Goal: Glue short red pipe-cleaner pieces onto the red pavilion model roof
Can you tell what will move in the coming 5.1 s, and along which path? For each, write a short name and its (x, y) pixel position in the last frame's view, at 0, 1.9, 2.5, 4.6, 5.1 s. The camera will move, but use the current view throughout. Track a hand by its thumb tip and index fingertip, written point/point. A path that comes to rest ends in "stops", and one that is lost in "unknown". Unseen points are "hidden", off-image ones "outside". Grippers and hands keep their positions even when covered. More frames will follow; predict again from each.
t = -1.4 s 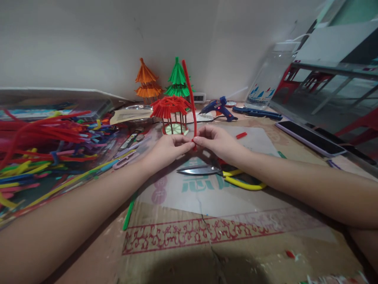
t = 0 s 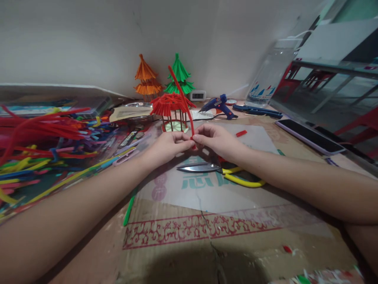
long red pipe cleaner: (185, 99) (194, 106) (196, 105) (196, 104) (194, 128)
scissors with red and yellow handles: (221, 169) (247, 138) (240, 148) hidden (239, 144)
left hand: (198, 144)/(194, 146) (198, 147)/(197, 152) stops
right hand: (192, 137)/(195, 138) (239, 150)/(236, 139) (232, 160)/(228, 152) unknown

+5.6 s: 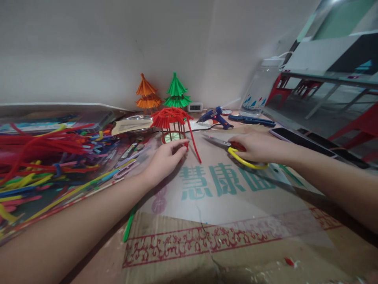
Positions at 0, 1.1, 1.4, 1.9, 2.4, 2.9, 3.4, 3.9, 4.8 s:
long red pipe cleaner: (193, 140) (205, 130) (203, 130) (202, 129) (207, 124) (199, 120) (197, 119) (190, 121) (196, 121)
left hand: (187, 147)/(190, 142) (191, 154)/(193, 137) (191, 156)/(195, 134) (192, 157)/(195, 134) (194, 153)/(193, 158) (193, 150)/(191, 159) (193, 152)/(192, 161) stops
right hand: (230, 153)/(231, 149) (193, 141)/(194, 147) (192, 146)/(191, 147) (189, 152)/(190, 155) (190, 147)/(190, 150) stops

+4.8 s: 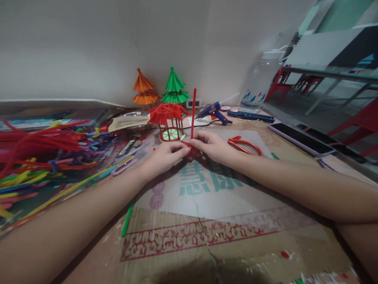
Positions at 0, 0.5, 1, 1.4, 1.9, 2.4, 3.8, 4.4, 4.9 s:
long red pipe cleaner: (193, 117) (192, 118) (183, 118) (185, 117) (180, 118) (190, 118) stops

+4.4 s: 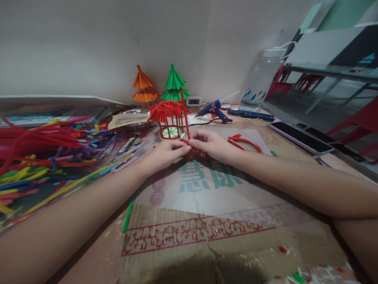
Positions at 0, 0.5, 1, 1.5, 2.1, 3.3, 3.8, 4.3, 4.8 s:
long red pipe cleaner: (185, 115) (188, 116) (185, 117) (182, 117) (185, 119) (195, 115) (192, 116) (191, 117) (189, 116)

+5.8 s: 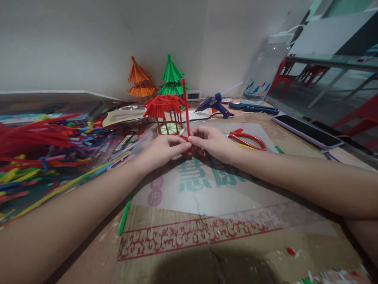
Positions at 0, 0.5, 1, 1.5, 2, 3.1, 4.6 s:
long red pipe cleaner: (187, 109) (185, 109) (192, 112) (197, 108) (192, 112) (186, 109) (187, 108)
right hand: (185, 139)/(191, 140) (185, 138)/(190, 140) (184, 141)/(189, 144) (186, 138)/(190, 141) (189, 131)/(191, 138) (185, 138)/(187, 137) (187, 138)/(189, 138)

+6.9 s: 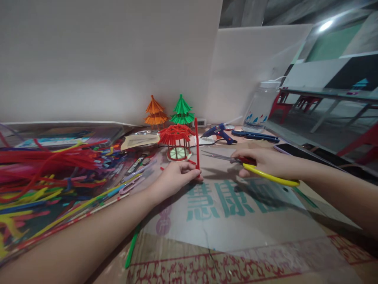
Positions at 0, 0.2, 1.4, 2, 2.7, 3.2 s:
long red pipe cleaner: (197, 145) (199, 143) (204, 142) (202, 142) (210, 148) (210, 148)
scissors with red and yellow handles: hidden (240, 170) (240, 176) (240, 176) (240, 170) (239, 183)
left hand: (202, 171)/(200, 178) (201, 172)/(201, 178) (202, 175)/(203, 182) (202, 175)/(203, 182) (201, 170)/(199, 176) (192, 159)/(191, 153)

